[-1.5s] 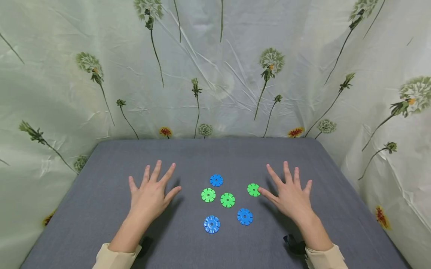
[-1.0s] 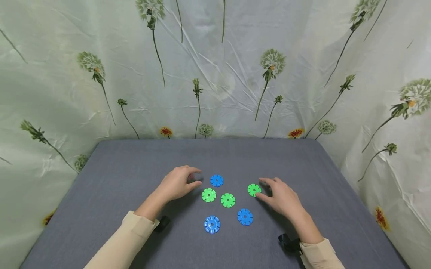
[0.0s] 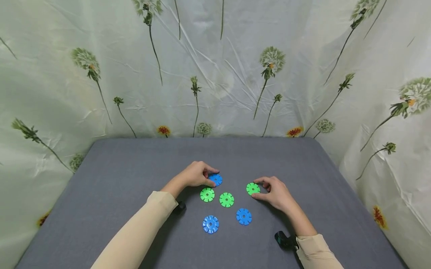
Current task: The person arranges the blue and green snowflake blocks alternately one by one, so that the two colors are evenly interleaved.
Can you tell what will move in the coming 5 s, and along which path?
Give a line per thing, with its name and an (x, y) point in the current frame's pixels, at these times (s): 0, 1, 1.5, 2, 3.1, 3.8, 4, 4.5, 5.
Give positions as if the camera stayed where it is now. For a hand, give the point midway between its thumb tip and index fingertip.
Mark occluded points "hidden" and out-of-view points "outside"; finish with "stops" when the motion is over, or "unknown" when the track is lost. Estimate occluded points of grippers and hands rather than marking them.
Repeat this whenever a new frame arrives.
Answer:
blue snowflake block: (215, 179) (215, 180) (214, 177) (213, 177) (194, 167) (166, 169) stops
left hand: (216, 179) (215, 182) (215, 180) (214, 181) (194, 170) (166, 171) stops

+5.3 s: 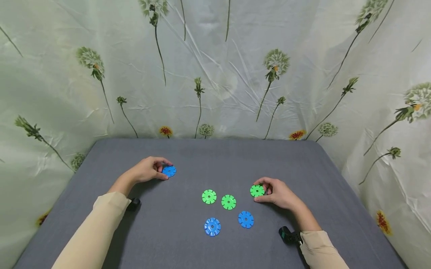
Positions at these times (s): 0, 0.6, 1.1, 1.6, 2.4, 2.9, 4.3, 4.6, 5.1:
green snowflake block: (257, 191) (249, 182) (231, 168) (211, 161) (191, 165) (188, 170) stops
right hand: (253, 194) (245, 185) (226, 171) (205, 165) (185, 167) (182, 172) (180, 172) (180, 172) (183, 170)

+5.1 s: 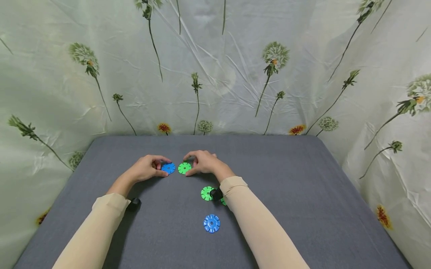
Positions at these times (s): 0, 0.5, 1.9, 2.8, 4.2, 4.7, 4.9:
blue snowflake block: (245, 215) (245, 215) (245, 215) (246, 215) (246, 212) (245, 209) (243, 199)
left hand: (167, 169) (169, 168) (184, 168) stops
right hand: (181, 168) (194, 165) (244, 213) (244, 219) (243, 216) (242, 213) (240, 203)

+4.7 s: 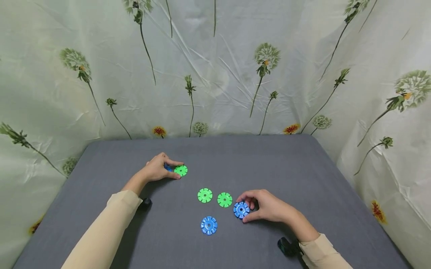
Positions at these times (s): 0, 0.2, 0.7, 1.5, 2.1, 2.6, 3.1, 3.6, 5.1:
blue snowflake block: (241, 210) (240, 199) (225, 174) (203, 167) (197, 169) stops
left hand: (180, 171) (180, 171) (179, 171) (179, 170) (179, 171) (180, 170) (179, 171) (180, 170) (196, 169)
right hand: (239, 214) (236, 204) (221, 177) (198, 168) (192, 170) (192, 170) (192, 170) (192, 170) (215, 185)

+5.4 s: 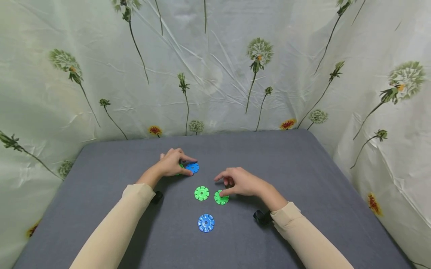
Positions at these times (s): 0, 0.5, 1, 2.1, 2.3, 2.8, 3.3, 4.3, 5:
green snowflake block: (222, 197) (221, 197) (221, 197) (223, 196) (223, 196) (224, 196) (224, 192) (215, 168) (210, 165)
right hand: (214, 190) (219, 198) (219, 200) (218, 201) (219, 201) (219, 201) (220, 196) (210, 170) (205, 167)

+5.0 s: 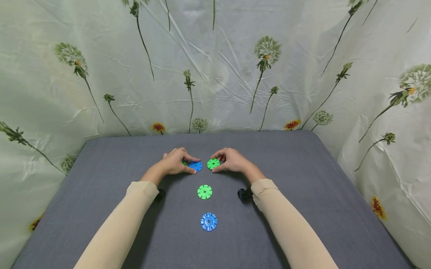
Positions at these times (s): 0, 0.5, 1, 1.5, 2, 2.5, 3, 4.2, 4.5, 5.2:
right hand: (209, 165) (207, 166) (206, 166) (206, 167) (206, 167) (209, 168) (206, 189) (205, 222) stops

